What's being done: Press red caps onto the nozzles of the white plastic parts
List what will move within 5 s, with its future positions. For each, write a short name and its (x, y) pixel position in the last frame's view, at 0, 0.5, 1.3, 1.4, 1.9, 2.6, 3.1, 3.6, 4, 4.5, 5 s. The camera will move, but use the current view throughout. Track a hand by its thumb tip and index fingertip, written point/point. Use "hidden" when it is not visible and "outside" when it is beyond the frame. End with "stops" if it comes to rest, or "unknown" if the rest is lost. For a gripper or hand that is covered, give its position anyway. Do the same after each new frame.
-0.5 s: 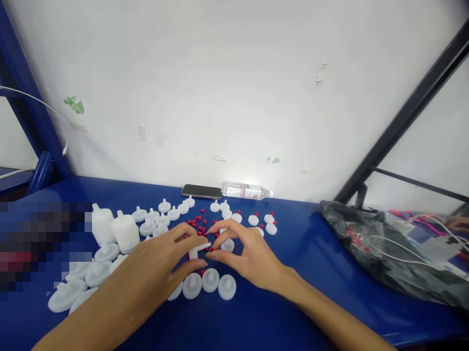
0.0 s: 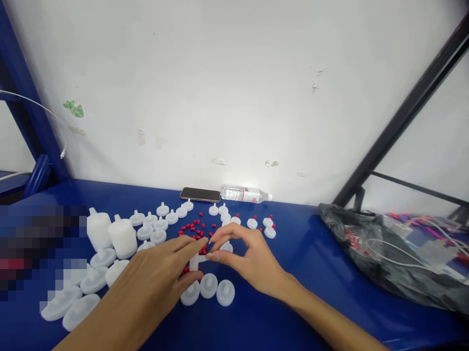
white plastic nozzle lid: (196, 261) (202, 254) (203, 248) (202, 249) (212, 253) (238, 240) hidden hidden hidden hidden hidden
white plastic nozzle lid: (226, 292) (226, 292) (226, 292) (226, 292) (226, 292) (226, 292) (226, 292) (217, 264) (189, 237) stops
left hand: (194, 267)/(205, 253) (210, 254)/(209, 244) (208, 255)/(209, 232) (207, 257)/(210, 233) (216, 268)/(221, 245) (211, 255)/(210, 238) (203, 256)/(206, 265) (224, 272)/(220, 251) (196, 244)/(191, 227) (187, 244)/(191, 224) (187, 243)/(189, 224)
right hand: (204, 257)/(209, 244) (210, 244)/(212, 239) (212, 243)/(213, 239) (211, 244)/(213, 240) (220, 245)/(232, 267) (244, 236)/(266, 246) (231, 265)/(256, 262) (225, 260)/(245, 273) (211, 263)/(201, 259) (210, 268)/(205, 266) (204, 268)/(197, 257)

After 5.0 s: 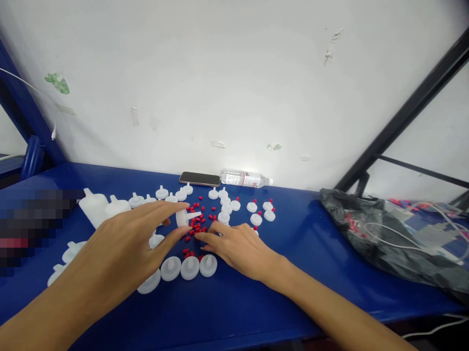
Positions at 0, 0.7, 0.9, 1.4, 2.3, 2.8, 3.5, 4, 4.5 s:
white plastic nozzle lid: (185, 217) (186, 220) (186, 221) (193, 228) (203, 226) (213, 234) (216, 238) (215, 237) (216, 234)
left hand: (185, 224)/(187, 205) (189, 226)/(189, 208) (190, 225)/(190, 210) (196, 233)/(195, 219) (209, 229)/(208, 214) (216, 240)/(222, 221) (216, 241)/(227, 227) (222, 241)/(224, 224) (225, 239)/(223, 221)
right hand: (203, 247)/(197, 237) (212, 238)/(213, 237) (212, 234)/(210, 234) (210, 226)/(207, 227) (216, 221)/(217, 224) (227, 222)/(236, 243) (226, 226)/(234, 248) (226, 230)/(232, 249) (230, 220)/(240, 247)

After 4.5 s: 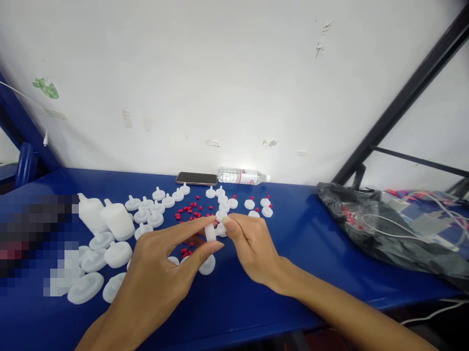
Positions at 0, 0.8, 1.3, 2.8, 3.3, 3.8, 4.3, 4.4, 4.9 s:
white plastic nozzle lid: (211, 233) (214, 238) (213, 238) (212, 241) (225, 227) (273, 231) stops
white plastic nozzle lid: (207, 264) (207, 264) (207, 264) (207, 264) (207, 264) (207, 264) (207, 264) (208, 263) (202, 242)
left hand: (219, 237)/(218, 219) (218, 240)/(220, 227) (226, 241)/(225, 232) (218, 246)/(224, 232) (213, 238)/(207, 212) (185, 222)/(189, 224) (180, 220)/(187, 224) (178, 218)/(187, 218) (163, 228)/(189, 218)
right hand: (224, 218)/(235, 245) (227, 228)/(234, 250) (228, 233)/(234, 251) (225, 234)/(234, 256) (234, 215)/(257, 233) (263, 221)/(291, 238) (198, 253)/(219, 265) (206, 249)/(223, 263) (211, 233)/(230, 252)

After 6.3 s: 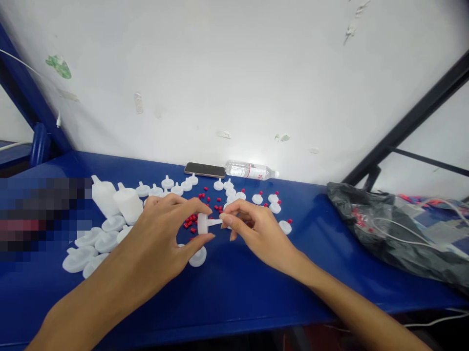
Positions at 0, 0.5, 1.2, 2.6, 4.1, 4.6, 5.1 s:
white plastic nozzle lid: (205, 223) (206, 223) (222, 227) (224, 229) (222, 224) (223, 235) (237, 234)
left hand: (213, 229)/(208, 217) (213, 228)/(210, 216) (231, 235)/(228, 217) (232, 232)/(235, 219) (229, 230)/(228, 213) (231, 240)/(235, 227) (219, 227)/(211, 210)
right hand: (220, 216)/(220, 223) (218, 216)/(220, 226) (233, 214)/(244, 236) (234, 225)/(236, 244) (232, 213)/(248, 237) (238, 228)/(244, 252) (233, 222)/(267, 237)

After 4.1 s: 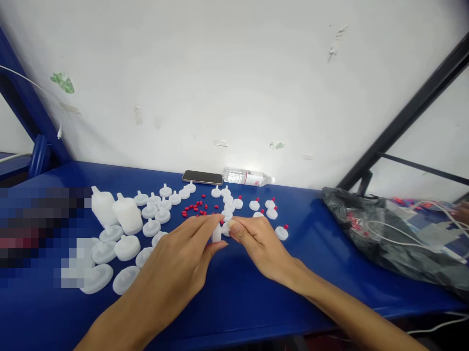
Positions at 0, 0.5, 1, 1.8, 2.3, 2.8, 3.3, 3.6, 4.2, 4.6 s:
white plastic nozzle lid: (218, 232) (218, 242) (232, 241) (251, 245) (264, 247) (264, 247) hidden hidden hidden hidden
white plastic nozzle lid: (195, 264) (195, 264) (195, 264) (202, 257) (167, 223) (171, 220) (201, 244) (199, 239) (216, 238) (218, 240)
small red cap: hidden hidden hidden hidden hidden (209, 245) (216, 238) hidden hidden hidden
left hand: (225, 237)/(224, 221) (227, 247)/(231, 234) (215, 235)/(207, 218) (199, 243)/(199, 255) (177, 201)/(179, 216) (186, 211)/(186, 231) (205, 247)/(215, 234) (209, 244)/(214, 228) (224, 245)/(222, 229) (216, 241)/(224, 231)
right hand: (227, 220)/(244, 244) (233, 236)/(240, 259) (230, 230)/(262, 243) (221, 233)/(224, 240) (205, 253)/(198, 250) (210, 245)/(210, 248) (209, 246)/(215, 236) (214, 236)/(222, 231) (228, 225)/(234, 250) (226, 229)/(235, 254)

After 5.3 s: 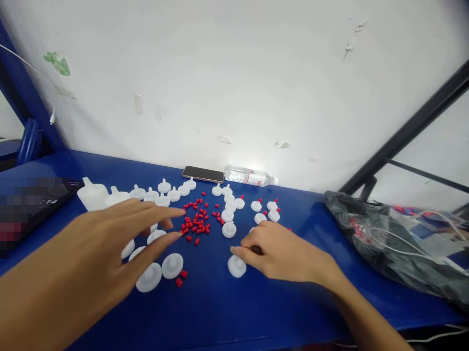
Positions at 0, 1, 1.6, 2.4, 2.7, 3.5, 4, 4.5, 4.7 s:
white plastic nozzle lid: (237, 264) hidden hidden hidden (256, 257) stops
white plastic nozzle lid: (229, 229) (223, 249) (221, 238) (233, 244) (232, 236) (229, 235) (240, 229) stops
small red cap: hidden hidden hidden (217, 242) (215, 235) (216, 234) (232, 229) (243, 222) (246, 219)
left hand: (171, 227)/(180, 216) (165, 287)/(179, 285) (196, 244)/(199, 256) (220, 240)/(220, 245) (214, 238)/(209, 245) (217, 238)/(214, 236) (184, 255)/(191, 252) (179, 263)/(185, 279) (185, 259)/(187, 274)
right hand: (229, 248)/(269, 260) (220, 241)/(226, 242) (220, 239)/(220, 239) (208, 277)/(219, 227) (217, 250)/(216, 224) (218, 244)/(214, 229) (238, 232)/(231, 229) (247, 220)/(244, 219) (236, 220)/(230, 206)

